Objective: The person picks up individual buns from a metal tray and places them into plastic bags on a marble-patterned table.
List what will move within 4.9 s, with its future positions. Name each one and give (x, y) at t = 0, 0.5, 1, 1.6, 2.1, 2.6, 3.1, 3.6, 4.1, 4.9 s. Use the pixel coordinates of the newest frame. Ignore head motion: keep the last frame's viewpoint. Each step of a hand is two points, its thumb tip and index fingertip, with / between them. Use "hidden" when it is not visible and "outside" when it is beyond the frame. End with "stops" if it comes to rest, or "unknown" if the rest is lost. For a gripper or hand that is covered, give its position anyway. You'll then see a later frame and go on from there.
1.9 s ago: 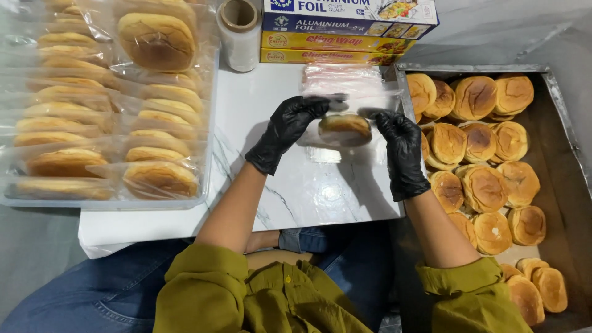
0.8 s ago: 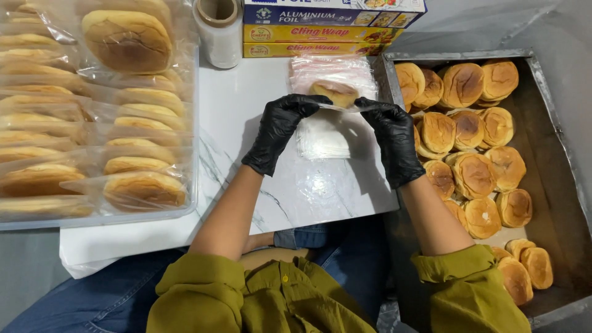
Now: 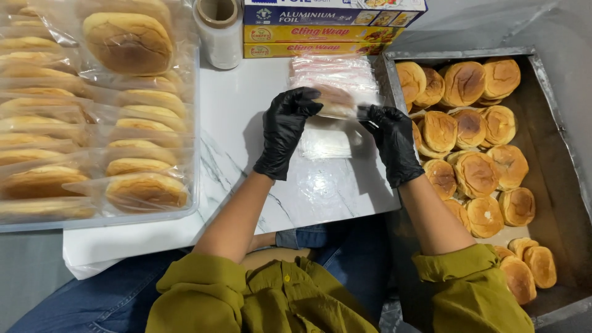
bun in clear plastic bag: (333, 100) (333, 100) (333, 99) (331, 103) (337, 105) (334, 104) (337, 104) (339, 135) (338, 141) (346, 134)
left hand: (320, 97)/(317, 93) (305, 103)/(306, 104) (306, 100)/(305, 102) (302, 100)/(299, 96) (336, 127)/(336, 102) (326, 121)/(342, 105) (335, 117)/(329, 96) (337, 135)/(329, 119) (343, 141)/(336, 123) (326, 124)/(324, 107)
right hand: (367, 107)/(371, 110) (369, 105)/(374, 113) (367, 104)/(370, 110) (366, 107)/(376, 96) (369, 111)/(380, 93) (371, 108)/(379, 94) (380, 102)/(393, 83) (344, 141)/(363, 90) (352, 136)/(367, 84) (345, 135)/(367, 86)

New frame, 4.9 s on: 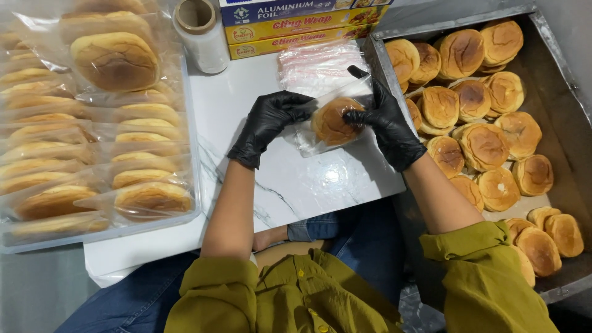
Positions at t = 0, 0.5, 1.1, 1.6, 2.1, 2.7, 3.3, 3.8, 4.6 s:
bun in clear plastic bag: (337, 121) (344, 107) (351, 101) (349, 103) (352, 100) (340, 109) (323, 102) (316, 99) (315, 96)
left hand: (315, 114)/(312, 97) (318, 94)/(308, 94) (314, 101)/(306, 103) (315, 99)/(312, 102) (318, 104)/(313, 109) (316, 102)/(311, 78) (316, 106)/(308, 89) (316, 103)/(299, 84) (313, 100)/(296, 81)
right hand: (334, 122)/(350, 70) (344, 100)/(365, 62) (353, 92)/(375, 63) (354, 92)/(374, 61) (359, 89)/(379, 63) (342, 103)/(366, 62) (377, 86)/(385, 55) (360, 86)/(360, 88) (342, 99)/(345, 97)

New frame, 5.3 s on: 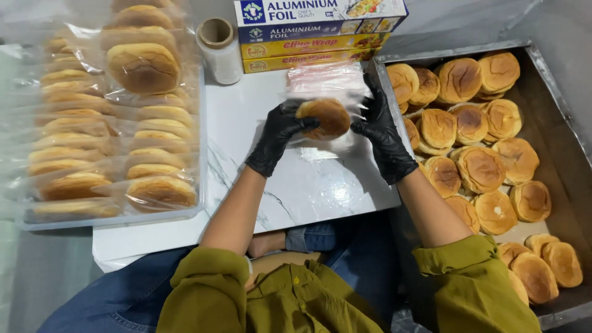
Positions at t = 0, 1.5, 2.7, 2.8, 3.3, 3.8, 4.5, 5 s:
bun in clear plastic bag: (324, 118) (276, 115) (150, 84) (152, 84) (151, 84) (142, 82) stops
clear plastic bag: hidden hidden hidden hidden hidden (330, 127) (334, 121) (334, 115)
left hand: (320, 121)/(308, 100) (289, 58)/(273, 82) (147, 89)/(144, 54) (146, 87)/(140, 53) (147, 85)/(120, 37) (315, 111)/(310, 90) (324, 116)/(319, 98) (315, 100)/(316, 92)
right hand: (340, 124)/(368, 76) (337, 136)/(348, 84) (352, 129)/(360, 84) (354, 128)/(359, 83) (360, 118)/(362, 82) (368, 105)/(366, 89) (353, 107)/(350, 96) (355, 103)/(389, 76)

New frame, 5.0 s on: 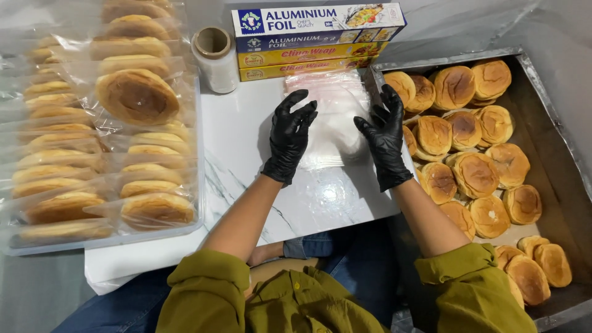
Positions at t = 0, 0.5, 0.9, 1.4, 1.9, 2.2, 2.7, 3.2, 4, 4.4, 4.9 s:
clear plastic bag: (333, 128) (332, 128) (331, 124) (333, 129) (332, 136) (331, 139) (333, 148) (332, 149) (335, 139) (330, 161) (322, 159)
left hand: (314, 112)/(315, 105) (317, 107)/(286, 82) (289, 113)/(280, 69) (302, 105)/(293, 76) (320, 111)/(313, 99) (321, 110)/(314, 107) (323, 119)/(316, 117) (321, 115)/(314, 111) (310, 162)/(313, 160) (321, 134)/(326, 119) (324, 135)/(320, 122)
right hand: (354, 115)/(387, 89) (355, 116)/(354, 114) (378, 110)/(375, 108) (351, 125)/(344, 121) (342, 124)/(342, 121) (346, 123)/(344, 118) (366, 117)/(367, 115) (361, 116)/(362, 116) (378, 106)/(381, 112) (356, 123)/(358, 124) (357, 120)/(356, 120)

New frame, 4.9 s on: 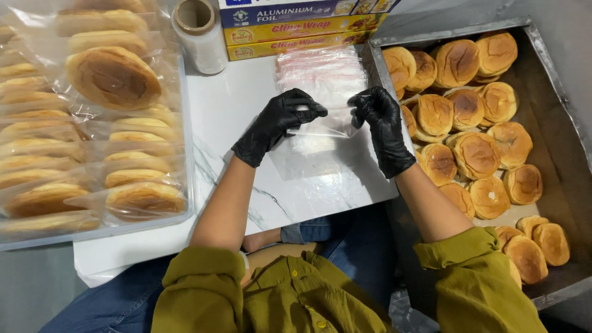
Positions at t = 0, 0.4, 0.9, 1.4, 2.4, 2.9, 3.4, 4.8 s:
golden round bun: (435, 114) (435, 114) (435, 114) (435, 114) (435, 113) (450, 98) (458, 92) (334, 95)
left hand: (323, 116)/(318, 102) (311, 110)/(314, 108) (314, 106)/(298, 111) (312, 105)/(305, 108) (308, 105)/(300, 112) (309, 105)/(301, 112) (313, 107)/(296, 112) (317, 117)/(316, 117)
right hand: (358, 99)/(357, 100) (361, 98)/(362, 97) (363, 97)/(361, 98) (373, 91)/(370, 87) (426, 114)/(451, 111) (448, 102)/(459, 95) (461, 99)/(468, 88) (355, 112)/(355, 68)

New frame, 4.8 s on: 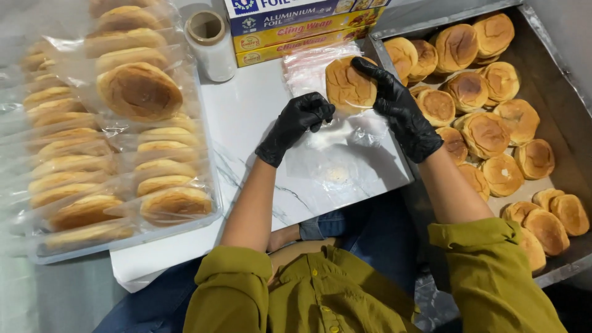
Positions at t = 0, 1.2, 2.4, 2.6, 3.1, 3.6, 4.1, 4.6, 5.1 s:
clear plastic bag: (340, 143) (338, 146) (334, 131) (334, 129) (330, 122) (339, 113) (342, 108) (342, 95) (342, 85)
golden round bun: (351, 84) (345, 136) (331, 141) (332, 141) (328, 133) (341, 125) (337, 122) (341, 102) (340, 86)
left hand: (329, 110)/(328, 111) (332, 103)/(322, 106) (320, 93)/(310, 101) (319, 93)/(306, 102) (315, 84)/(309, 92) (328, 123)/(326, 79) (339, 111)/(341, 97) (336, 91)/(324, 82) (315, 88)/(321, 76)
right hand: (368, 100)/(364, 59) (346, 122)/(340, 107) (357, 103)/(355, 78) (366, 91)/(371, 73) (356, 94)/(363, 90) (381, 78)/(377, 82) (382, 86)/(367, 79) (364, 78)/(366, 79) (368, 86)/(367, 76)

